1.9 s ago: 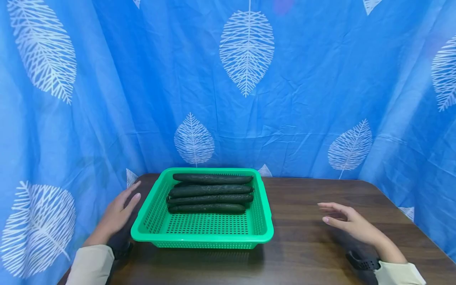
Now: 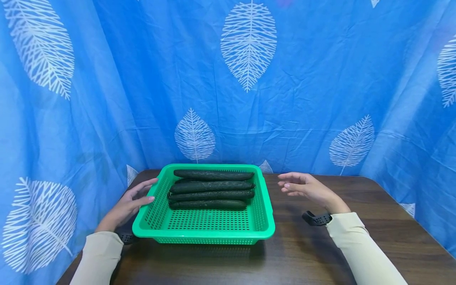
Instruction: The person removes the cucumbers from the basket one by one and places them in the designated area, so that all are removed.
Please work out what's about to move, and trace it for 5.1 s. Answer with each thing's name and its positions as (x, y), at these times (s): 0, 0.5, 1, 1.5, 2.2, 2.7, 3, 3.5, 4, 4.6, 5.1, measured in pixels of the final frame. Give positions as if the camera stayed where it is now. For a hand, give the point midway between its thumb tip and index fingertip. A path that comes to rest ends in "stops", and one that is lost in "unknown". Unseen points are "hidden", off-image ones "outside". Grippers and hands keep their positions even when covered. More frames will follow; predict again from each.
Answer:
right hand: (284, 183) (274, 177) (263, 171) (250, 166) (231, 163) (225, 161) (221, 161) (222, 167) (219, 177) stops

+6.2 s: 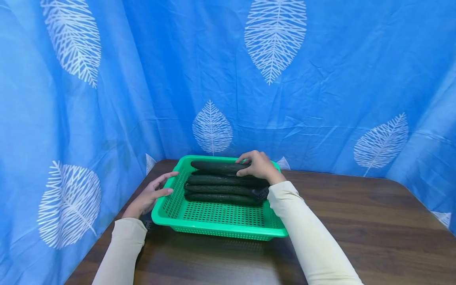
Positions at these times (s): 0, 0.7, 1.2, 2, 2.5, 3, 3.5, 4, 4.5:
dark green cucumber: (229, 168) (235, 162) (249, 165) (272, 172) (289, 174) (305, 178) (322, 183) (328, 188) (321, 192)
right hand: (237, 169) (251, 163) (267, 166) (290, 173) (307, 177) (323, 181) (339, 186) (344, 192) (332, 195)

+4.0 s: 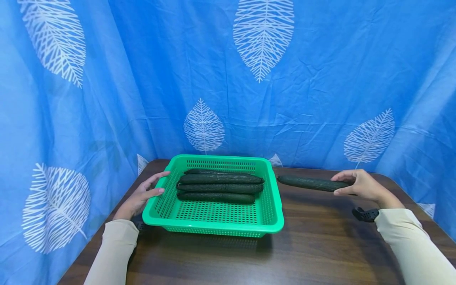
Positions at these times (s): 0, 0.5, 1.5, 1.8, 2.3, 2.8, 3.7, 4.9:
dark green cucumber: (318, 184) (312, 188) (306, 191) stops
right hand: (334, 188) (323, 191) (313, 193) (312, 192) (314, 188) (307, 182) (287, 173) (248, 162)

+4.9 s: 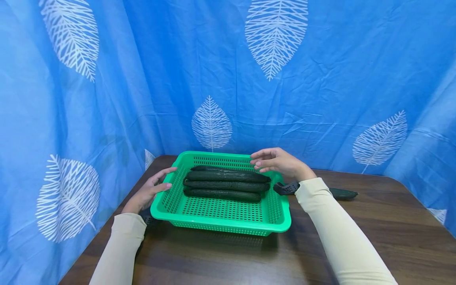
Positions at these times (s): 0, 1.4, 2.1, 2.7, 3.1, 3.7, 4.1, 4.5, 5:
dark green cucumber: (228, 176) (228, 176) (228, 176) (227, 175) (227, 173) (227, 169) (227, 166) (232, 164) (245, 165)
right hand: (255, 161) (231, 165) (232, 177) (233, 177) (232, 173) (232, 169) (237, 166) (248, 163) (265, 165)

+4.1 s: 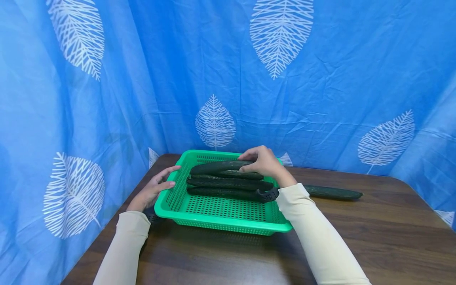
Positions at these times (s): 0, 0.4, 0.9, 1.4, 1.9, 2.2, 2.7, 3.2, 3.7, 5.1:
dark green cucumber: (231, 165) (235, 163) (249, 164) (272, 167) (289, 173) (295, 178) (310, 184) (325, 185) (334, 185) (327, 198)
right hand: (240, 165) (251, 162) (269, 164) (290, 168) (306, 177) (314, 182) (328, 187) (344, 188) (351, 190) (331, 202)

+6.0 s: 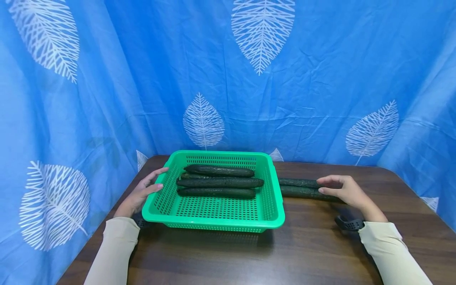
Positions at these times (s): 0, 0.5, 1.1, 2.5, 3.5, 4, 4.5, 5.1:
right hand: (322, 186) (309, 179) (286, 173) (244, 161) (221, 165) (222, 172) (225, 181) (223, 186)

